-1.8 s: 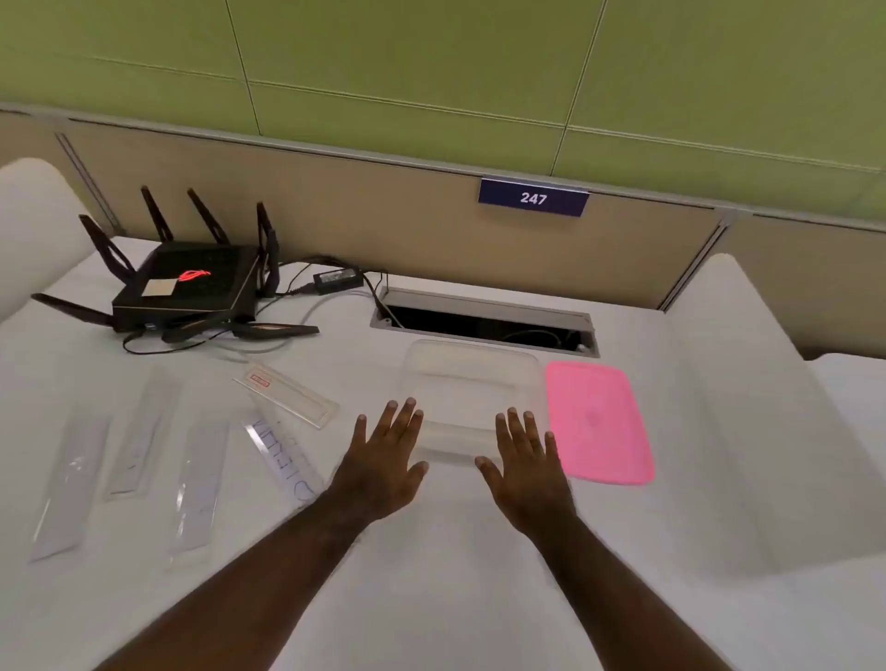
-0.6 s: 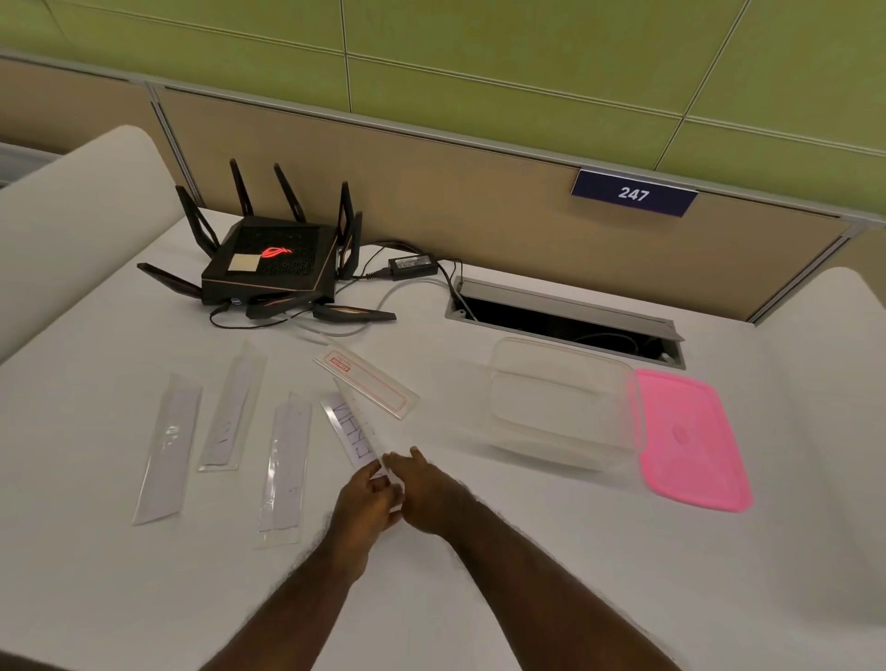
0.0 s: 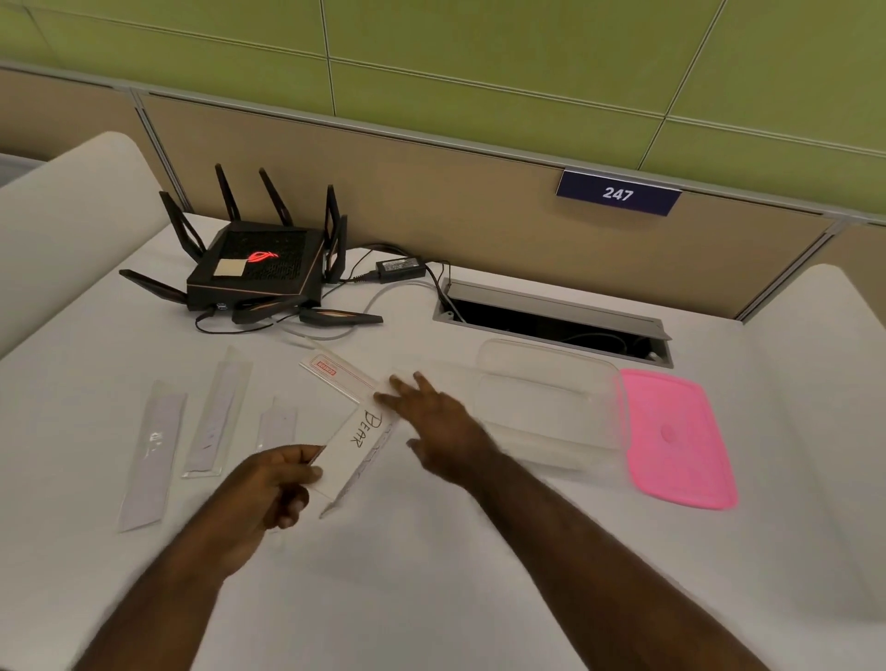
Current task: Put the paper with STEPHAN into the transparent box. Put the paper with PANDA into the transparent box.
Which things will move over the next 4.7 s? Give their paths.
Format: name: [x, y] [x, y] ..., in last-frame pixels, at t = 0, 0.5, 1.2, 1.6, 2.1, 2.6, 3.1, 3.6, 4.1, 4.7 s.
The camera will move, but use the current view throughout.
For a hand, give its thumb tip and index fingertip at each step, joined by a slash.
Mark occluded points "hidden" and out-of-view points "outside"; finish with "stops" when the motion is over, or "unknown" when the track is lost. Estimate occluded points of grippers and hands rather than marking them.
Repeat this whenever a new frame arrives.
STEPHN name card: [352, 451] [472, 421] [552, 410] [536, 420] stops
PANDA name card: [347, 382] [347, 382] [347, 382] [347, 382] [347, 382] [347, 382] [359, 387] [371, 384] [412, 307] [553, 347]
left hand: [317, 477]/[338, 460] [413, 410]/[414, 398] [505, 402]/[492, 379] [485, 394]/[478, 384] [488, 394]/[484, 389] [388, 349]/[396, 330] [341, 383]/[355, 356] [352, 366]/[363, 354] [397, 306]/[406, 298] [482, 308]/[496, 305]
right hand: [411, 442]/[381, 389] [529, 427]/[521, 383] [596, 430]/[607, 401] [579, 433]/[593, 410] [570, 434]/[585, 409] [467, 351]/[463, 335] [395, 399]/[397, 396] [394, 376]/[398, 375] [438, 343]/[432, 331] [587, 375]/[580, 369]

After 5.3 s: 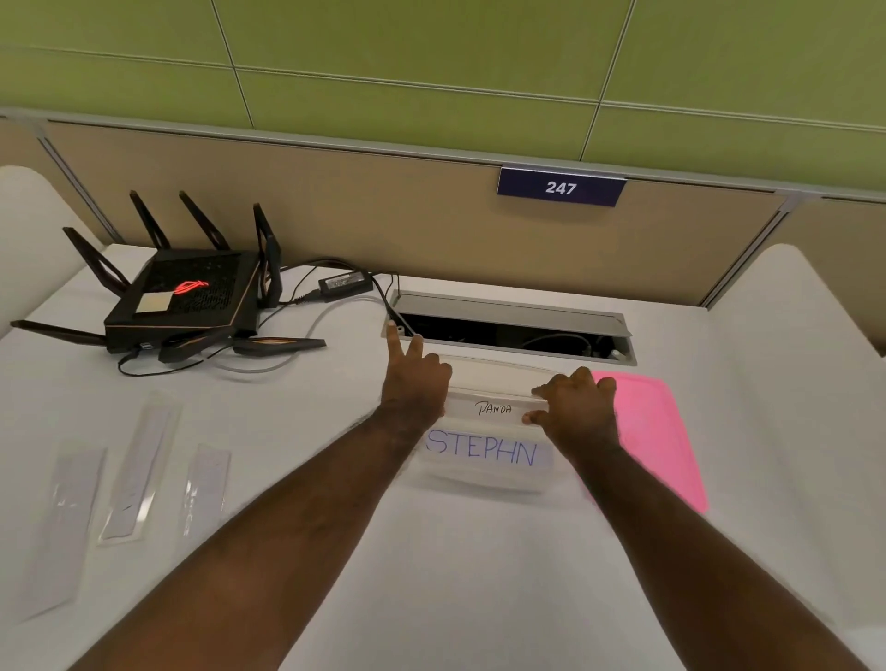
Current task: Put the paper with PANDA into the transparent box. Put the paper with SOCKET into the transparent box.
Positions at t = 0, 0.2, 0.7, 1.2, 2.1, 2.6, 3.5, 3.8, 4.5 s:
SOCKET name card: [204, 502] [204, 502] [204, 502] [204, 502] [202, 519] [310, 427] [504, 408] [499, 418] [476, 418]
left hand: [434, 411]/[430, 384] [415, 392]/[420, 399] [442, 397]/[447, 380] [283, 493]/[260, 452] [173, 538]/[192, 520] [289, 476]/[284, 410] [453, 410]/[449, 388] [443, 411]/[438, 405] [365, 406]/[357, 370]
right hand: [526, 416]/[539, 392] [521, 422]/[536, 406] [526, 406]/[526, 397] [350, 431]/[339, 398] [276, 500]/[230, 451] [379, 424]/[369, 375] [538, 416]/[552, 391] [536, 423]/[549, 410] [440, 380]/[439, 358]

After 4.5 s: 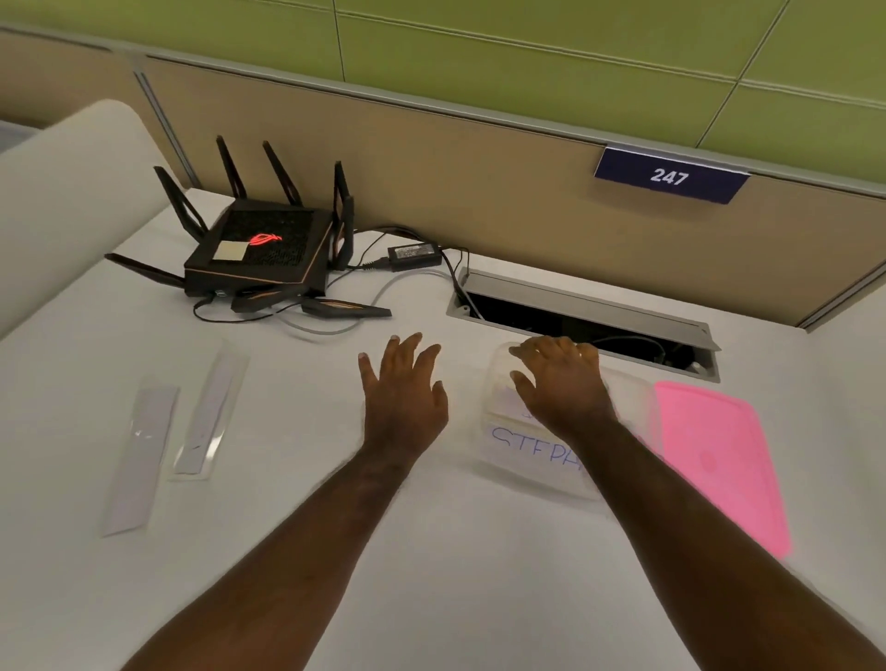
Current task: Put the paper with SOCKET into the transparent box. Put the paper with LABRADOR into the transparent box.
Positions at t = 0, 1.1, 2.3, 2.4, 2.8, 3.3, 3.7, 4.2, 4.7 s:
LABRADOR name card: [210, 412] [210, 412] [533, 376] [554, 382] [572, 405] [563, 414] stops
left hand: [438, 385]/[433, 347] [180, 448]/[188, 434] [473, 364]/[476, 337] [499, 364]/[502, 341] [519, 388]/[517, 370] [517, 396]/[514, 379] [433, 386]/[433, 353] [248, 455]/[202, 415] [125, 528]/[99, 507]
right hand: [518, 370]/[517, 347] [238, 465]/[219, 406] [584, 385]/[584, 355] [604, 393]/[607, 365] [621, 417]/[630, 391] [603, 429]/[624, 411] [563, 376]/[566, 357] [347, 407]/[348, 357] [173, 514]/[160, 448]

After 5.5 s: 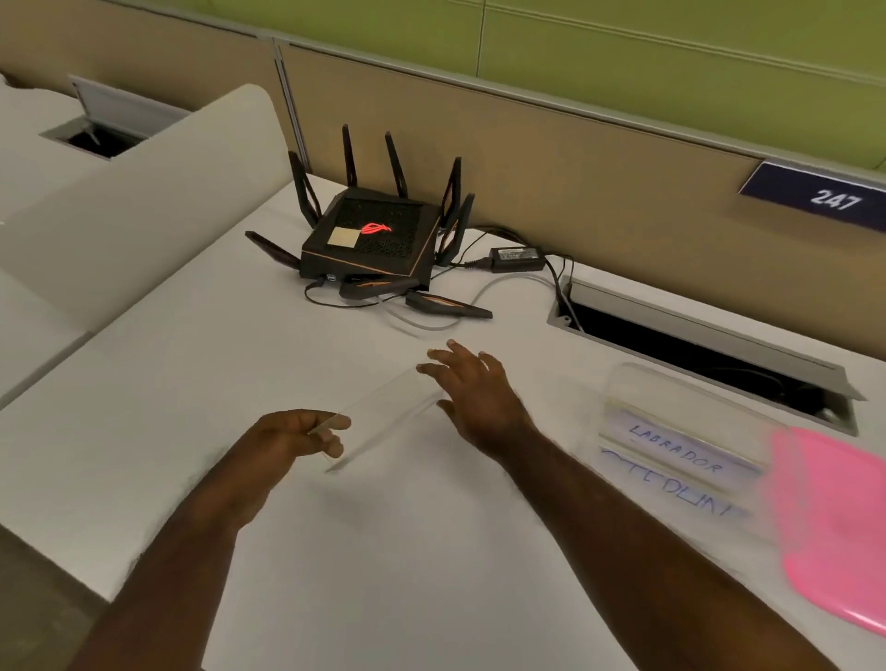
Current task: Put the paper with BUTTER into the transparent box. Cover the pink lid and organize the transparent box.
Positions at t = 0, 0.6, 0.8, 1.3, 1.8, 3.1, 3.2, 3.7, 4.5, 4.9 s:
BUTTER name card: [385, 412] [636, 417] [689, 443] [677, 482] [690, 493] [690, 493] [690, 493] hidden hidden hidden
pink plastic lid: [835, 526] [835, 526] [835, 526] [835, 526] [835, 526] [870, 501] outside [669, 433] [639, 431] [640, 433]
left hand: [326, 437]/[349, 426] [574, 416]/[577, 368] [626, 413]/[627, 387] [622, 455]/[606, 437] [659, 426]/[643, 415] outside outside [647, 436]/[647, 440] [603, 418]/[618, 386] [636, 418]/[627, 386]
right hand: [445, 406]/[423, 364] [688, 442]/[687, 398] [741, 472]/[740, 429] [721, 510]/[735, 478] [772, 463]/[774, 446] outside outside [816, 457]/[842, 455] [790, 420]/[779, 434] [784, 413]/[777, 438]

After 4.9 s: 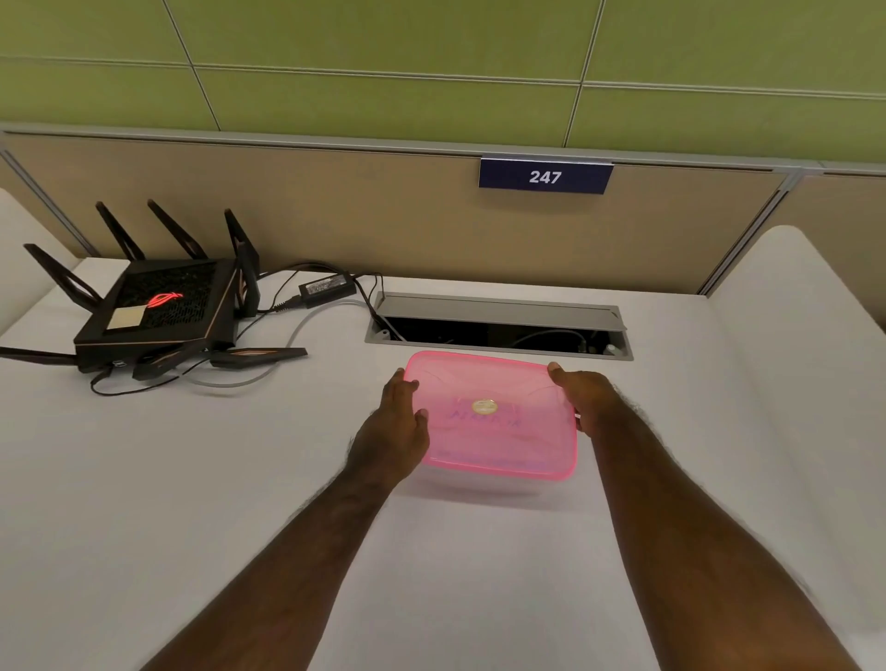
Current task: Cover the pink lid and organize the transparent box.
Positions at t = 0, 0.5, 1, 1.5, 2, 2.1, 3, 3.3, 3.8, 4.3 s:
LABRADOR name card: [485, 411] [485, 411] [485, 411] [485, 411] [485, 411] [485, 411] [485, 411] [485, 411] [468, 432] [444, 563]
transparent plastic box: [486, 427] [486, 427] [486, 427] [486, 427] [486, 427] [486, 427] [486, 427] [486, 427] [467, 450] [441, 596]
pink plastic lid: [487, 414] [486, 413] [483, 414] [483, 413] [483, 414] [483, 413] [482, 415] [482, 413] [468, 430] [442, 571]
left hand: [422, 412]/[414, 383] [424, 418]/[409, 387] [405, 428]/[394, 422] [402, 427]/[403, 426] [425, 335]/[406, 365] [420, 335]/[404, 367] [413, 337]/[405, 353] [401, 354]/[395, 375] [386, 450]/[381, 472] [329, 623]/[322, 636]
right hand: [549, 364]/[560, 385] [549, 390]/[555, 399] [552, 459]/[558, 467] [552, 458]/[553, 467] [552, 458]/[557, 469] [552, 458]/[557, 469] [551, 457]/[558, 467] [549, 456]/[555, 465] [540, 470]/[542, 482] [537, 654]/[550, 648]

